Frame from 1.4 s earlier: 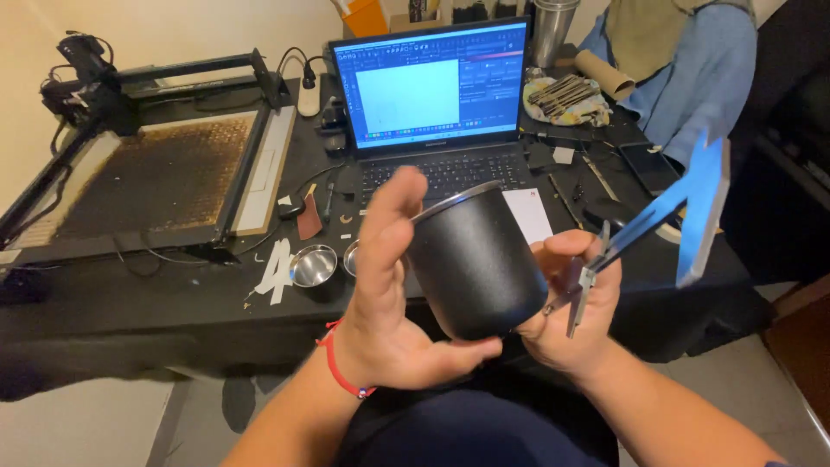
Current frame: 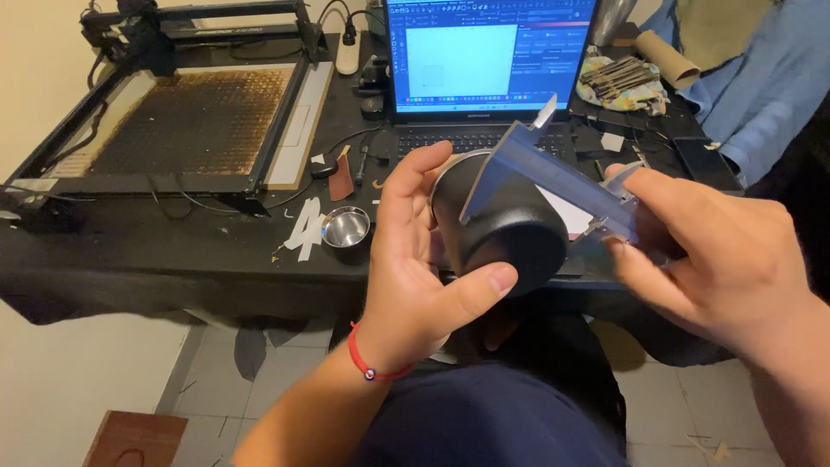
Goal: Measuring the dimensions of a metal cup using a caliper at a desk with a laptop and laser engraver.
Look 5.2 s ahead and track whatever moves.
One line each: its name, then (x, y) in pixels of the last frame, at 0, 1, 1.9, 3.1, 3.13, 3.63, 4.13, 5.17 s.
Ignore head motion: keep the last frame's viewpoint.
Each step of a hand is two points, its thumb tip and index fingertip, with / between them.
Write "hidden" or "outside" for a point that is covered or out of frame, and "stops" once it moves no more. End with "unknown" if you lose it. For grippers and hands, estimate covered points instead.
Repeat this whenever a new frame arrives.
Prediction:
black metal cup: (499, 226) (466, 230) (442, 218) (433, 227) (432, 227) (432, 230) (433, 233) (457, 250)
steel vernier caliper: (577, 189) (537, 189) (490, 180) (457, 195) (457, 195) (455, 198) (455, 201) (479, 230)
left hand: (505, 272)/(445, 151) (468, 274)/(413, 203) (423, 257)/(371, 190) (418, 272)/(352, 216) (418, 272)/(351, 217) (418, 273)/(352, 219) (418, 277)/(356, 226) (448, 306)/(381, 245)
right hand: (624, 231)/(622, 178) (592, 237)/(576, 170) (559, 232)/(531, 155) (537, 234)/(503, 162) (539, 234)/(503, 163) (533, 246)/(501, 167) (530, 254)/(498, 169) (547, 260)/(512, 186)

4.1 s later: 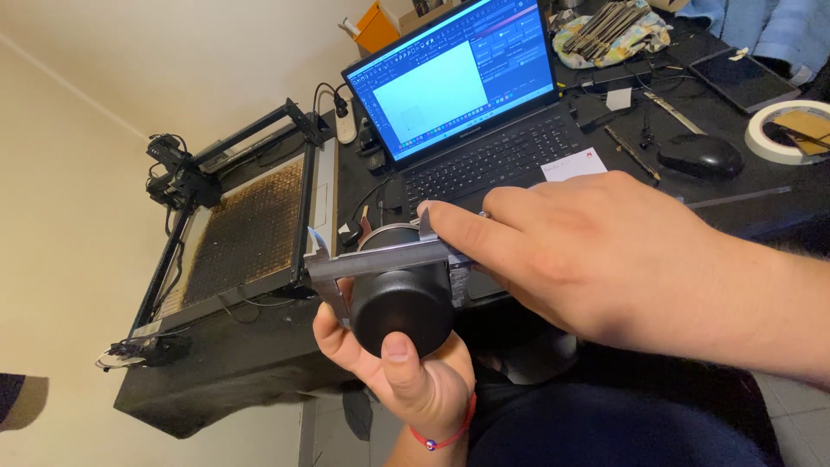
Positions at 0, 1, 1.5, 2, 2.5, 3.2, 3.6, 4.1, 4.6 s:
black metal cup: (401, 293) (410, 311) (409, 308) (417, 318) (433, 313) (431, 314) (436, 317) stops
steel vernier caliper: (412, 256) (444, 274) (440, 273) (507, 267) (484, 266) (470, 258) (472, 258) stops
left hand: (395, 341)/(330, 311) (411, 369)/(344, 328) (410, 363)/(349, 317) (437, 376)/(338, 341) (428, 364)/(364, 309) (430, 369)/(361, 316) (436, 372)/(361, 322) stops
right hand: (506, 277)/(440, 212) (523, 279)/(457, 224) (517, 277)/(455, 227) (554, 286)/(522, 231) (547, 274)/(505, 217) (532, 280)/(490, 227) (528, 279)/(490, 232) (540, 281)/(489, 231) (538, 279)/(475, 213)

